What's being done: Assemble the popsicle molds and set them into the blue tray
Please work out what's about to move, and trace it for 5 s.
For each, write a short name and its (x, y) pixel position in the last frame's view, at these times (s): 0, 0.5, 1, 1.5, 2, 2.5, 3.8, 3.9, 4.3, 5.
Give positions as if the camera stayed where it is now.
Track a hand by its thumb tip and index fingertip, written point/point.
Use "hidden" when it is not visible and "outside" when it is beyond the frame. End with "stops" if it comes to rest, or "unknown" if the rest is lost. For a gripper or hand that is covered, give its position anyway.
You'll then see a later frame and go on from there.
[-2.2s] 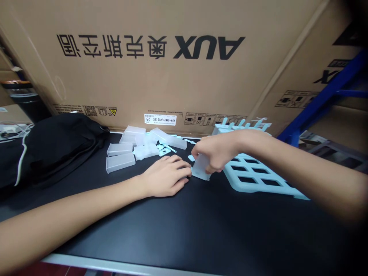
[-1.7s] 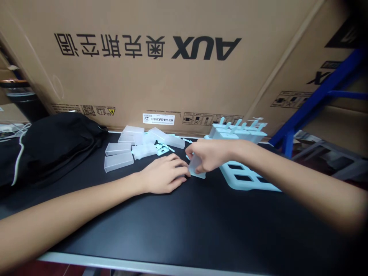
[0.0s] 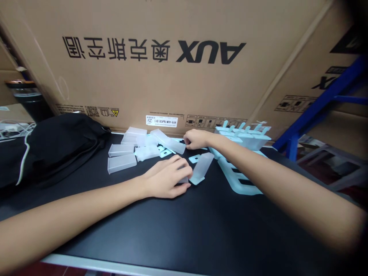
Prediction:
translucent popsicle mold cup: (201, 167) (201, 167) (207, 164) (214, 155) (215, 162) (205, 173) (218, 183) stops
light blue slotted mold lid: (197, 181) (197, 181) (205, 173) (207, 162) (209, 171) (199, 180) (201, 182) stops
translucent popsicle mold cup: (184, 179) (184, 174) (188, 178) (185, 186) (184, 188) (183, 184) (185, 183) (183, 177) (183, 165) (182, 166)
light blue slotted mold lid: (194, 159) (194, 159) (194, 159) (194, 159) (194, 159) (194, 159) (200, 163) (201, 164) (201, 162) (193, 164)
left hand: (189, 184)/(189, 180) (187, 178)/(184, 175) (186, 180)/(190, 176) (190, 190)/(190, 187) (190, 193)/(189, 184) (192, 189)/(186, 182) (185, 192)/(190, 184) (185, 186)/(188, 176) (193, 178)/(183, 164) (192, 177)/(192, 152)
right hand: (189, 147)/(187, 146) (190, 136)/(193, 137) (207, 170)/(200, 160) (216, 160)/(211, 155) (210, 160)/(205, 153) (202, 165)/(202, 167) (201, 160)/(197, 161) (202, 159)/(198, 161) (201, 165)/(202, 161) (185, 161)/(192, 169)

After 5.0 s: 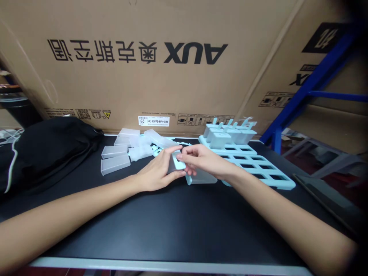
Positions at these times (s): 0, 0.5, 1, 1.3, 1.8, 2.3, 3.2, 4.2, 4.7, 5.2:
translucent popsicle mold cup: (204, 178) (204, 178) (204, 178) (204, 178) (204, 178) (204, 178) (204, 178) (189, 164) (233, 152) (257, 143)
light blue slotted mold lid: (189, 179) (189, 179) (189, 179) (189, 179) (189, 179) (189, 179) (189, 179) (182, 163) (231, 142) (260, 134)
translucent popsicle mold cup: (173, 163) (169, 169) (172, 176) (170, 174) (170, 165) (173, 163) (237, 141) (246, 140) stops
light blue slotted mold lid: (178, 159) (173, 166) (177, 174) (173, 172) (174, 155) (177, 151) (243, 133) (249, 131) stops
light blue popsicle stick: (186, 143) (186, 143) (187, 146) (192, 148) (197, 137) (186, 146) (250, 127) hidden hidden hidden
left hand: (183, 173)/(182, 149) (180, 172)/(178, 165) (184, 178)/(182, 175) (178, 173)/(178, 176) (179, 164)/(181, 144) (178, 163)/(178, 144) (184, 187)/(194, 177) (183, 178)/(176, 158) (181, 173)/(180, 160) (182, 176)/(184, 174)
right hand: (175, 158)/(182, 165) (186, 149)/(188, 160) (196, 151)/(193, 151) (197, 154)/(195, 151) (190, 141)/(194, 135) (177, 154)/(179, 152) (247, 139)/(246, 135) (237, 140)/(238, 127) (220, 172)/(201, 150) unknown

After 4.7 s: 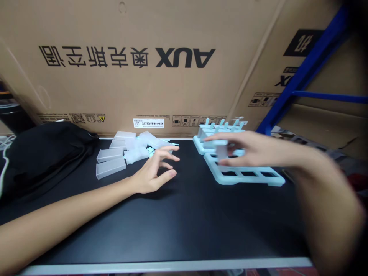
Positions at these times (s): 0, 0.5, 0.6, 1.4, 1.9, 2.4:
translucent popsicle mold cup: (222, 152) (247, 142) (250, 141) (166, 172) (160, 169) (160, 167)
light blue slotted mold lid: (219, 143) (249, 133) (252, 132) (174, 163) (169, 164) (168, 163)
light blue popsicle stick: (174, 143) (174, 143) (174, 143) (174, 143) (180, 141) (182, 149)
left hand: (175, 174)/(173, 162) (176, 177)/(178, 175) (177, 177)/(178, 177) (173, 178)/(174, 162) (176, 177)/(170, 162) (177, 173)/(170, 158)

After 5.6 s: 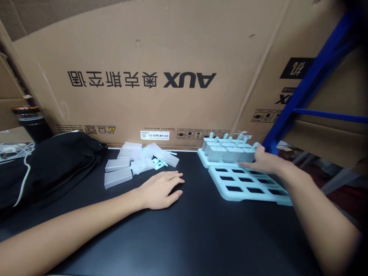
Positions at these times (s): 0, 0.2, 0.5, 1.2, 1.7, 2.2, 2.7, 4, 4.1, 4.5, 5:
translucent popsicle mold cup: (156, 151) (156, 151) (156, 151) (202, 150) (193, 175) (182, 181) (184, 182) (178, 189) (178, 190) (177, 189) (233, 163)
light blue slotted mold lid: hidden hidden hidden (170, 176) (178, 187) (177, 191) (184, 194) (179, 178) (179, 178) (177, 177) (240, 155)
light blue popsicle stick: hidden hidden hidden hidden (205, 186) hidden hidden (198, 162) (197, 163) (180, 170) (246, 149)
left hand: (180, 192)/(183, 182) (173, 181)/(172, 172) (173, 182)/(177, 178) (173, 180)/(174, 177) (178, 193)/(180, 185) (181, 200)/(174, 181) (181, 196)/(179, 184) (187, 192)/(173, 175) (187, 193)/(173, 175) (187, 194)/(176, 175) (184, 195)/(184, 189)

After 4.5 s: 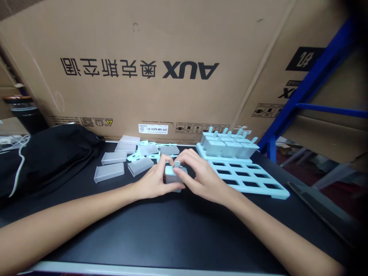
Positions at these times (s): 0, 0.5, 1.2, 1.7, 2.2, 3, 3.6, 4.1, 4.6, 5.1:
translucent popsicle mold cup: (174, 182) (233, 157) (224, 158) (221, 158) (221, 158) (221, 158) (221, 158) (221, 158) (221, 158) hidden
light blue slotted mold lid: (175, 170) (240, 149) (227, 151) (223, 151) (223, 151) (223, 151) (223, 151) (223, 151) (223, 151) hidden
light blue popsicle stick: (177, 163) (246, 144) (233, 146) (231, 146) (228, 146) hidden hidden hidden hidden hidden
translucent popsicle mold cup: (169, 150) (169, 150) (169, 150) (169, 150) (169, 150) (166, 150) (166, 146) (181, 159) (179, 149) (183, 175)
light blue slotted mold lid: hidden (180, 169) (180, 170) (181, 172) (180, 178) (184, 185) (185, 188) (181, 183) stops
left hand: (184, 188)/(173, 168) (182, 188)/(181, 183) (179, 188)/(180, 183) (178, 186)/(180, 184) (176, 182)/(177, 177) (180, 190)/(182, 181) (179, 191)/(180, 185) (180, 189)/(179, 180) (178, 188)/(177, 184) (179, 189)/(174, 178)
right hand: (176, 172)/(176, 170) (236, 153)/(233, 150) (227, 162)/(227, 157) (218, 168)/(225, 152) (232, 146)/(233, 142) (171, 157)/(168, 147) (163, 145)/(165, 144) (184, 162)/(182, 158) (185, 154)/(180, 147) (192, 178)/(189, 173)

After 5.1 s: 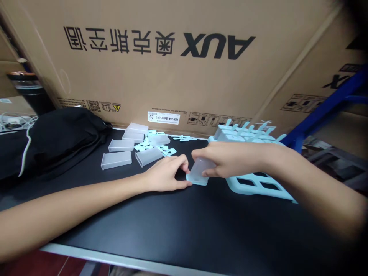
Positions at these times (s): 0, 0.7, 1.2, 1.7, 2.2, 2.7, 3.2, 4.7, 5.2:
translucent popsicle mold cup: (200, 170) (197, 172) (197, 171) (197, 172) (197, 174) (192, 167) (191, 175) (266, 153) (259, 157)
light blue slotted mold lid: (197, 180) (194, 182) (194, 181) (194, 182) (192, 183) (179, 160) (185, 168) (273, 145) (265, 150)
light blue popsicle stick: (187, 138) (187, 138) (187, 138) (187, 138) (187, 138) (186, 140) (209, 137) (282, 138) (272, 143)
left hand: (190, 184)/(185, 172) (192, 185)/(184, 173) (192, 185)/(183, 173) (192, 185)/(184, 173) (192, 185)/(184, 174) (188, 167)/(179, 154) (194, 179)/(186, 158) (193, 188)/(192, 189) (193, 186)/(190, 187)
right hand: (207, 174)/(203, 168) (203, 179)/(194, 170) (202, 177)/(199, 168) (204, 177)/(199, 169) (195, 167)/(192, 163) (196, 147)/(190, 142) (205, 148)/(204, 145) (275, 147)/(277, 151) (271, 156)/(275, 158)

